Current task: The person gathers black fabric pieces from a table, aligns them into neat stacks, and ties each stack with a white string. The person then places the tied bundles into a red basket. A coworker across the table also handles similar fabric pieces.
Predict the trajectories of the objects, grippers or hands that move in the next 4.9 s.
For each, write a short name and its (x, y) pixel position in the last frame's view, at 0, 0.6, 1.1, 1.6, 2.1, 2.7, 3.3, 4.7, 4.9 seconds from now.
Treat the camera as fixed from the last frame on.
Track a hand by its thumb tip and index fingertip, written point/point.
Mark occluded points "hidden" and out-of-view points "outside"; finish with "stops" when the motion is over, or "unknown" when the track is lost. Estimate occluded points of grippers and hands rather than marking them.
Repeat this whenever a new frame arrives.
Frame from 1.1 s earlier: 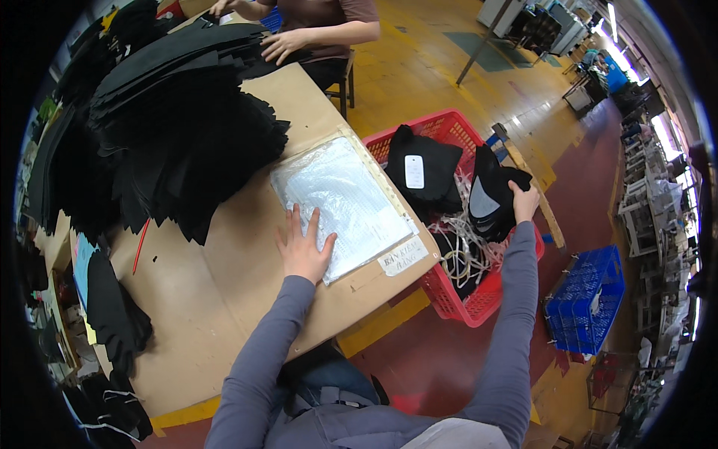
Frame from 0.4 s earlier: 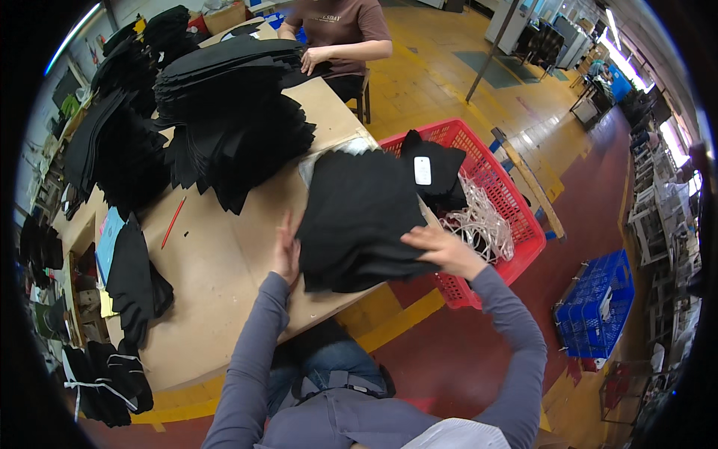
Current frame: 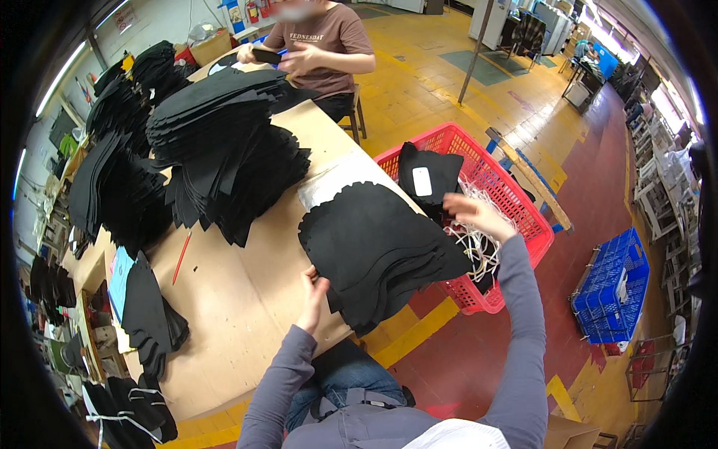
black fabric stack with gray patch: (376, 253) (379, 307) stops
black fabric stack: (430, 175) (430, 179) (447, 164) (358, 226) (237, 335) (221, 339) (445, 301) (372, 243) (372, 243)
white smartphone: (422, 181) (425, 183) (453, 167) (418, 232) (267, 324) (281, 301) (271, 306) stops
right hand: (459, 219)/(446, 199) (440, 185)/(443, 189) (468, 175)/(468, 175) (436, 208)/(422, 199) (264, 326)/(253, 278) (284, 328)/(280, 294) (464, 285)/(451, 247) (464, 196)/(464, 207) (468, 191)/(479, 194)

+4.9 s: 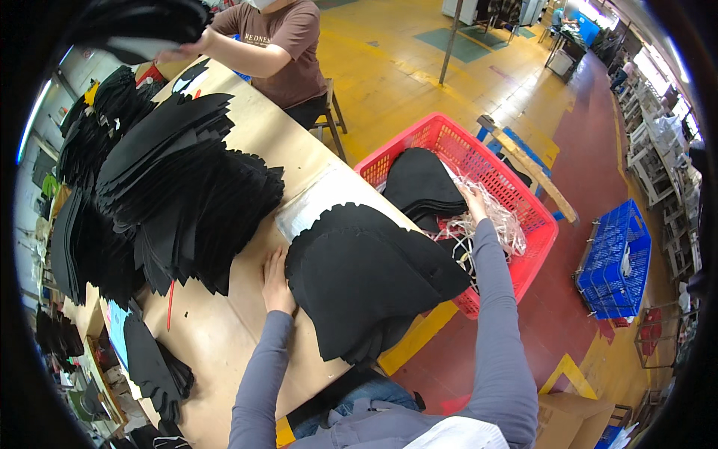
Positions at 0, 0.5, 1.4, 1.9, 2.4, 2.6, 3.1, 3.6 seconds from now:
black fabric stack: (422, 184) (415, 180) (404, 187) (408, 185) (444, 176) (425, 269) outside (227, 403)
right hand: (460, 186)/(471, 187) (438, 189)/(445, 190) (434, 192)/(425, 201) (439, 194)/(433, 198) (515, 190)/(494, 187) (543, 226)/(507, 205) (322, 385)/(295, 351) (274, 366)/(272, 341)

